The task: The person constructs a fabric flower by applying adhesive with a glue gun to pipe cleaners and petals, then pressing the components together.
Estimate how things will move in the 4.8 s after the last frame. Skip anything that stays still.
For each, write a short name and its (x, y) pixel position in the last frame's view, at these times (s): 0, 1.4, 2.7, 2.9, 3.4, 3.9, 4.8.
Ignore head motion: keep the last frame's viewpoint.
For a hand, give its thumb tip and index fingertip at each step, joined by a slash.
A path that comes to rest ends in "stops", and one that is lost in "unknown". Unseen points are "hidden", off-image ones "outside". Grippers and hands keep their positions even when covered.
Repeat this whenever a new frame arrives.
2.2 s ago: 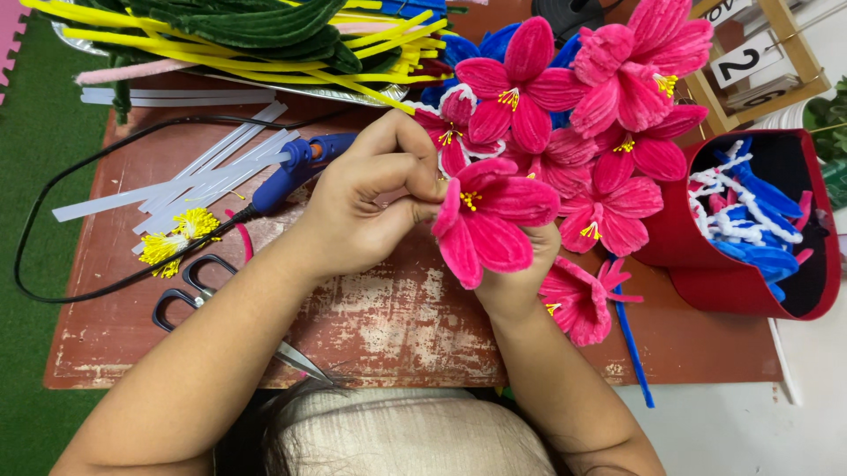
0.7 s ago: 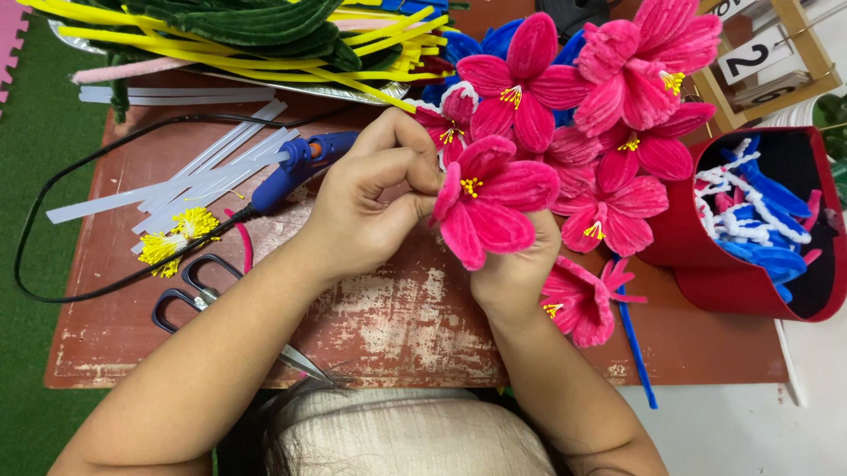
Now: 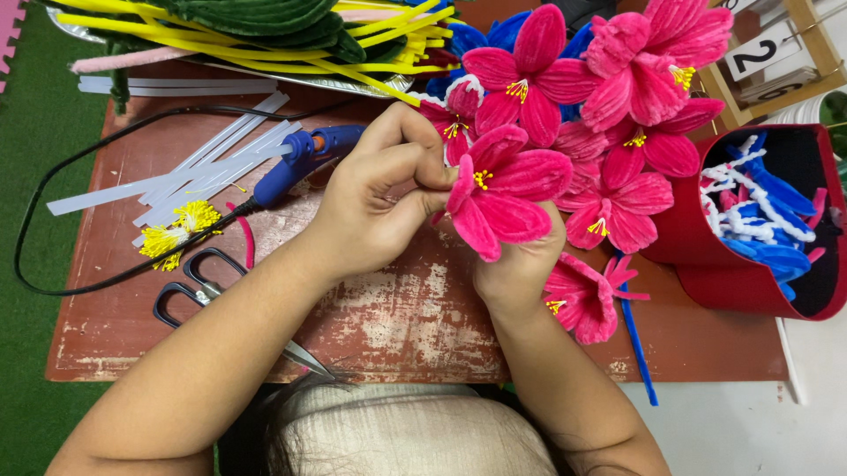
pink pipe-cleaner flower: (498, 189) (498, 207) (499, 207) (499, 208) (502, 190) (485, 130) (494, 202)
left hand: (447, 190)/(437, 197) (452, 187)/(445, 202) (450, 191)/(445, 202) (450, 189)/(444, 201) (448, 189)/(440, 199) (454, 176)/(436, 174) (391, 128)/(403, 97)
right hand: (458, 215)/(487, 209) (458, 215)/(492, 191) (454, 217)/(490, 186) (454, 215)/(492, 185) (468, 207)/(489, 198) (457, 197)/(481, 178) (469, 218)/(501, 210)

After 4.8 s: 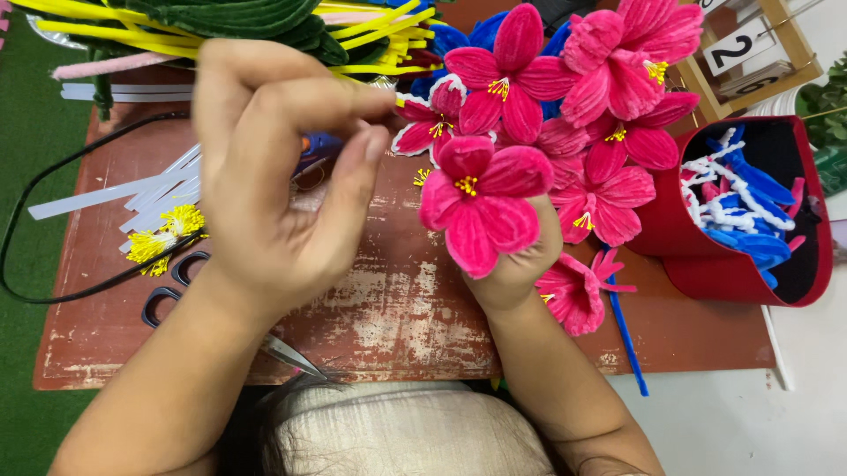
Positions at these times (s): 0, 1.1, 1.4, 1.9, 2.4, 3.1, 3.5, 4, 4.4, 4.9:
pink pipe-cleaner flower: (480, 198) (452, 209) (460, 213) (486, 199) (471, 181) (434, 128) (437, 128) stops
left hand: (371, 124)/(382, 94) (452, 200)/(419, 187) (451, 200)/(420, 191) (388, 194)/(440, 99) (482, 223)/(469, 117) (455, 148)/(440, 117) (455, 155)/(442, 114) (455, 154)/(449, 122) (449, 161)/(399, 75) (448, 164)/(419, 139)
right hand: (456, 215)/(487, 206) (459, 201)/(459, 204) (452, 214)/(466, 211) (446, 209)/(464, 204) (451, 202)/(473, 187) (447, 191)/(479, 163) (445, 185)/(482, 160) (449, 182)/(479, 166) (452, 181)/(476, 168) (454, 181)/(472, 174)

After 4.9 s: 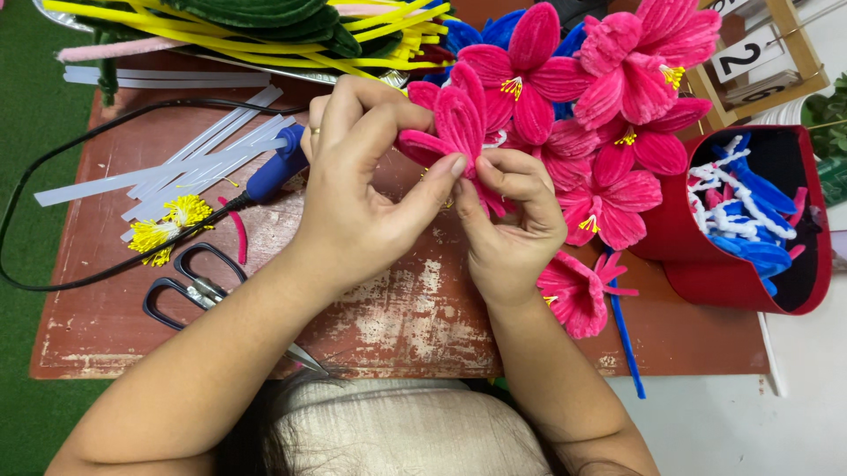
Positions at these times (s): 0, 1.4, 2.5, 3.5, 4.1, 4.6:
pink pipe-cleaner flower: (451, 128) (450, 128) (469, 118) (465, 120) (436, 127) (433, 130)
blue hot glue gun: (287, 151) (287, 151) (287, 151) (272, 94) (365, 193) (370, 194)
left hand: (461, 160)/(432, 133) (454, 161)/(433, 128) (212, 184)/(125, 108) (273, 128)/(267, 117) (380, 227)/(340, 190) (381, 222)/(331, 195)
right hand: (463, 178)/(481, 171) (457, 179)/(476, 172) (479, 169)/(505, 173) (473, 166)/(501, 172) (452, 171)/(471, 168) (451, 173)/(468, 169)

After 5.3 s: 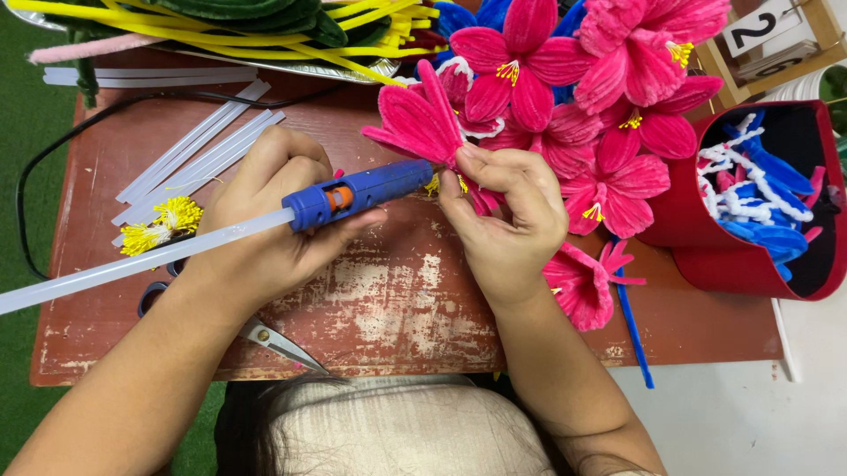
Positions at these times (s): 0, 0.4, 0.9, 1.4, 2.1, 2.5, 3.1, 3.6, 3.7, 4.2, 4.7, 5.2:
pink pipe-cleaner flower: (423, 122) (424, 122) (426, 120) (428, 119) (432, 118) (446, 112) (480, 102) (482, 102) (484, 101) (471, 109) (435, 135) (438, 135)
blue hot glue gun: (355, 196) (353, 194) (343, 190) (331, 186) (336, 189) (321, 203) (268, 118) (293, 137) (293, 137) (244, 174) stops
left hand: (375, 221)/(322, 194) (375, 219)/(319, 194) (369, 214)/(312, 191) (363, 209)/(310, 179) (368, 209)/(303, 186) (337, 237)/(308, 196) (284, 142)/(264, 132) (297, 158)/(275, 150) (299, 161)/(278, 142) (265, 256)/(251, 224) (426, 176)/(413, 146) (420, 164)/(434, 135)
right hand: (447, 167)/(462, 162) (446, 166)/(464, 162) (445, 164)/(465, 163) (448, 164)/(470, 166) (453, 162)/(470, 163) (465, 159)/(488, 161) (487, 156)/(520, 161) (485, 161)/(515, 171) (487, 162)/(520, 173) (479, 167)/(509, 180) (451, 182)/(478, 182) (445, 181)/(475, 178)

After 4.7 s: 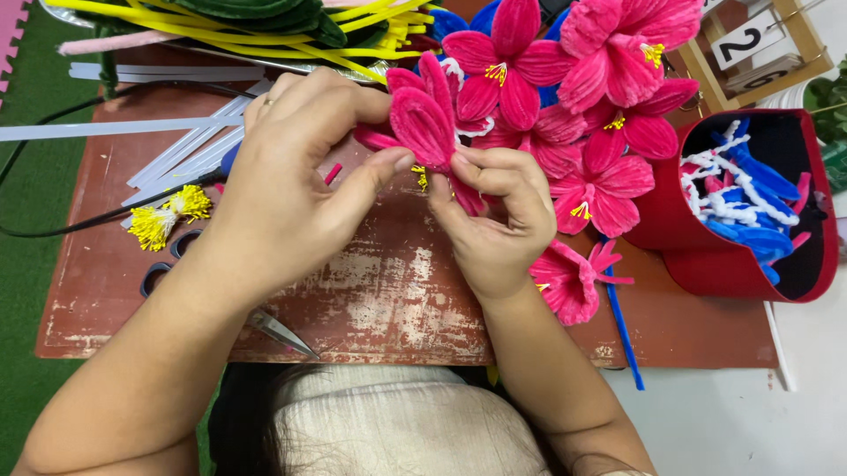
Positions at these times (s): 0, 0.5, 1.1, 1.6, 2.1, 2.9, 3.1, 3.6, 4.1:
left hand: (409, 157)/(396, 128) (403, 146)/(416, 119) (398, 146)/(404, 119) (413, 147)/(393, 126) (412, 133)/(394, 133) (401, 133)/(382, 141) (401, 134)/(382, 142) (401, 134)/(383, 138) (406, 137)/(381, 133)
right hand: (437, 170)/(461, 168) (432, 169)/(458, 165) (430, 171)/(447, 171) (429, 168)/(446, 168) (430, 169)/(447, 167) (421, 170)/(441, 161) stops

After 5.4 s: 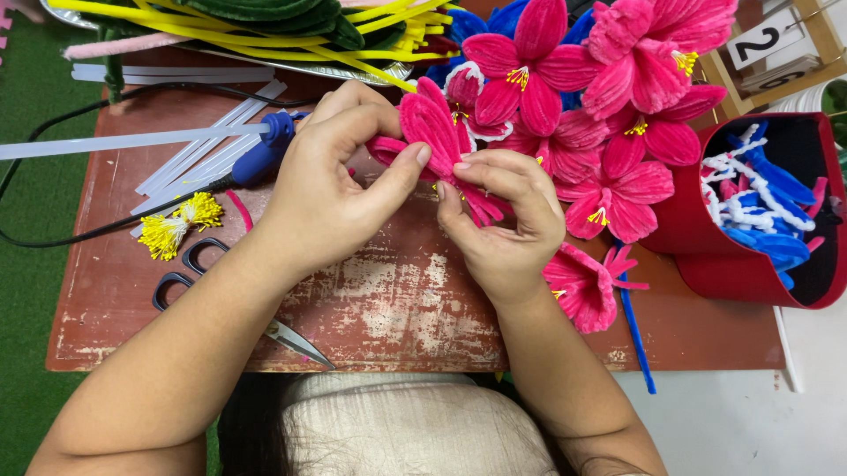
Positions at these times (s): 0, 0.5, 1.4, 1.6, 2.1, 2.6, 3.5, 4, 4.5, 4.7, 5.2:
pink pipe-cleaner flower: (429, 135) (429, 136) (429, 135) (431, 134) (433, 134) (427, 184) (450, 221) (432, 137) (422, 139) stops
left hand: (425, 147)/(418, 146) (426, 148)/(420, 144) (425, 149)/(425, 142) (427, 148)/(420, 143) (431, 150)/(416, 145) (320, 147)/(382, 152) (294, 126)/(370, 146) (402, 121)/(396, 85) (416, 131)/(411, 103) stops
right hand: (445, 180)/(461, 171) (445, 179)/(461, 171) (444, 180)/(462, 173) (446, 180)/(464, 173) (448, 178)/(467, 171) (455, 230)/(483, 220) (474, 268)/(513, 254) (448, 182)/(465, 174) (442, 178)/(456, 167) stops

